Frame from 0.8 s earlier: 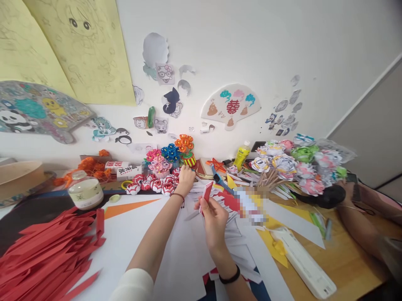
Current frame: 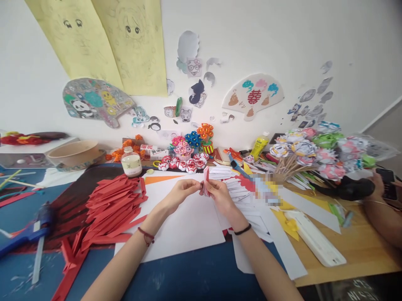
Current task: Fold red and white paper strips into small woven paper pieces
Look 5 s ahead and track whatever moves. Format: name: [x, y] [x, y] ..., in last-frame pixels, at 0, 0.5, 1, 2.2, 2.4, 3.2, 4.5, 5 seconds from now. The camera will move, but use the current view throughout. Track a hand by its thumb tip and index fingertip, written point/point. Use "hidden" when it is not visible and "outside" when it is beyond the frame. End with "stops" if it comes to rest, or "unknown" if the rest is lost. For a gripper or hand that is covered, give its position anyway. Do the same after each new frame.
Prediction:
bundle of red and white folded paper strips: [205, 183] [197, 191] [204, 188] [203, 195] [199, 198] [202, 198] [191, 198] [191, 199]
small black elastic band: [201, 187] [193, 193] [193, 190] [189, 214] [188, 216] [181, 224] [185, 196] [188, 202]
left hand: [201, 185]/[202, 190] [192, 191]/[193, 199] [186, 189]/[188, 193] [191, 215]/[192, 215] [188, 221]/[191, 220] [182, 224]/[186, 225] [185, 196]/[185, 187] [189, 204]/[188, 199]
right hand: [205, 182]/[201, 184] [198, 193]/[192, 199] [205, 189]/[200, 192] [205, 202]/[201, 208] [202, 206]/[200, 214] [206, 202]/[205, 206] [192, 202]/[193, 209] [196, 204]/[194, 209]

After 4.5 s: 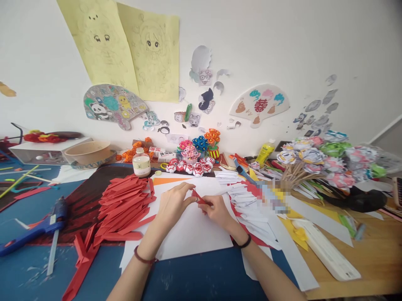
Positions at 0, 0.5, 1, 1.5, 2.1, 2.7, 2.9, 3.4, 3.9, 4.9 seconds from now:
bundle of red and white folded paper strips: [200, 199] [200, 200] [202, 196] [198, 192] [201, 194] [202, 193] [202, 192] [202, 192] [202, 192] [213, 188]
small black elastic band: [195, 197] [198, 203] [200, 198] [196, 193] [200, 196] [202, 194] [203, 192] [201, 193] [202, 193] [210, 193]
left hand: [194, 197]/[195, 189] [199, 205]/[198, 200] [200, 196]/[198, 196] [198, 191]/[194, 193] [202, 195]/[201, 195] [206, 197]/[204, 191] [204, 195]/[202, 189] [204, 196]/[201, 190] [204, 195]/[202, 190] [193, 204]/[206, 201]
right hand: [201, 204]/[202, 211] [205, 206]/[203, 211] [200, 200]/[198, 198] [204, 197]/[201, 194] [205, 196]/[203, 197] [205, 197]/[202, 195] [206, 196]/[203, 196] [206, 196]/[204, 196] [206, 196]/[204, 195] [216, 187]/[215, 192]

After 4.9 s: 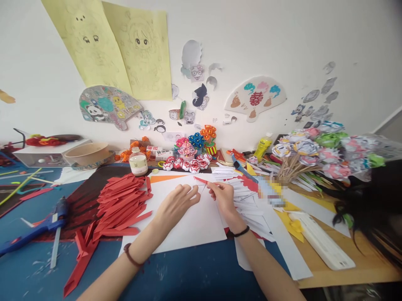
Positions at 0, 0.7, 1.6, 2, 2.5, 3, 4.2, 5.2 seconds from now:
bundle of red and white folded paper strips: [207, 183] [210, 186] [204, 188] [202, 189] [200, 184] [195, 190] [196, 192] [194, 186]
left hand: [186, 200]/[200, 197] [175, 192]/[203, 192] [183, 198]/[205, 198] [191, 207]/[204, 197] [187, 197]/[195, 187] [193, 183]/[194, 191] [201, 186]/[193, 192] [201, 186]/[195, 191]
right hand: [210, 183]/[209, 187] [213, 185]/[217, 190] unknown

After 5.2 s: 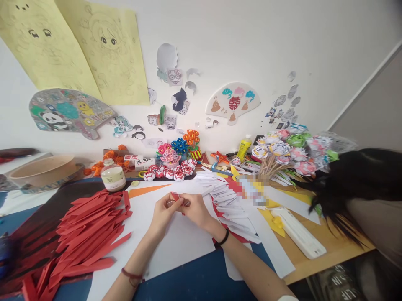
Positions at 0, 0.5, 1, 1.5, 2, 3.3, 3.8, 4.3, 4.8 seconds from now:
bundle of red and white folded paper strips: [177, 199] [185, 191] [189, 192] [191, 191] [194, 189] [191, 191] [186, 191] stops
left hand: [184, 198]/[178, 204] [175, 194]/[177, 194] [181, 196]/[187, 188] [187, 203]/[187, 185] [186, 206]/[186, 185] [186, 204]/[181, 185] [190, 209]/[185, 190] stops
right hand: [176, 205]/[175, 205] [182, 194]/[181, 195] [192, 187]/[187, 188] [198, 186]/[191, 188] [199, 185]/[193, 185] [193, 191]/[189, 186] [191, 193]/[186, 192] [189, 194]/[185, 187] [192, 194]/[186, 188]

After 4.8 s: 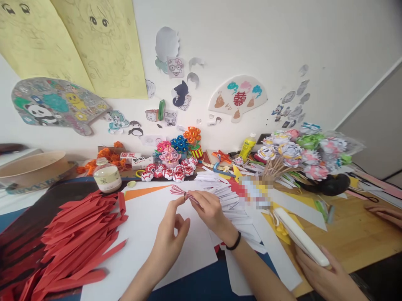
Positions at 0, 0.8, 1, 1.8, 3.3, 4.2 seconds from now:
bundle of red and white folded paper strips: [185, 195] [183, 204] [180, 206] [183, 217] [185, 219] [186, 220]
small black elastic band: [185, 195] [182, 204] [179, 206] [183, 217] [186, 219] [188, 220]
left hand: [189, 217]/[188, 198] [178, 209]/[178, 199] [176, 210]/[176, 208] [177, 217]/[175, 220] [180, 219]/[178, 224] [181, 219]/[181, 223]
right hand: [194, 200]/[187, 194] [186, 204]/[184, 203] [183, 210]/[181, 206] [182, 221]/[182, 219] [190, 224]/[188, 224] [191, 226]/[191, 224]

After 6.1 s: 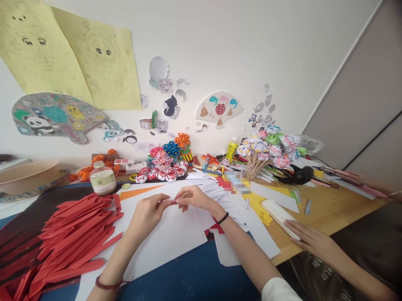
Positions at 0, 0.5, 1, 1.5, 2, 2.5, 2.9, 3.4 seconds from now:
left hand: [171, 200]/[171, 200] [175, 200]/[172, 200] [168, 198]/[167, 201] [165, 198]/[165, 198] [169, 204]/[169, 206] [170, 206]/[169, 209] [169, 206]/[170, 201] [170, 204]/[171, 206]

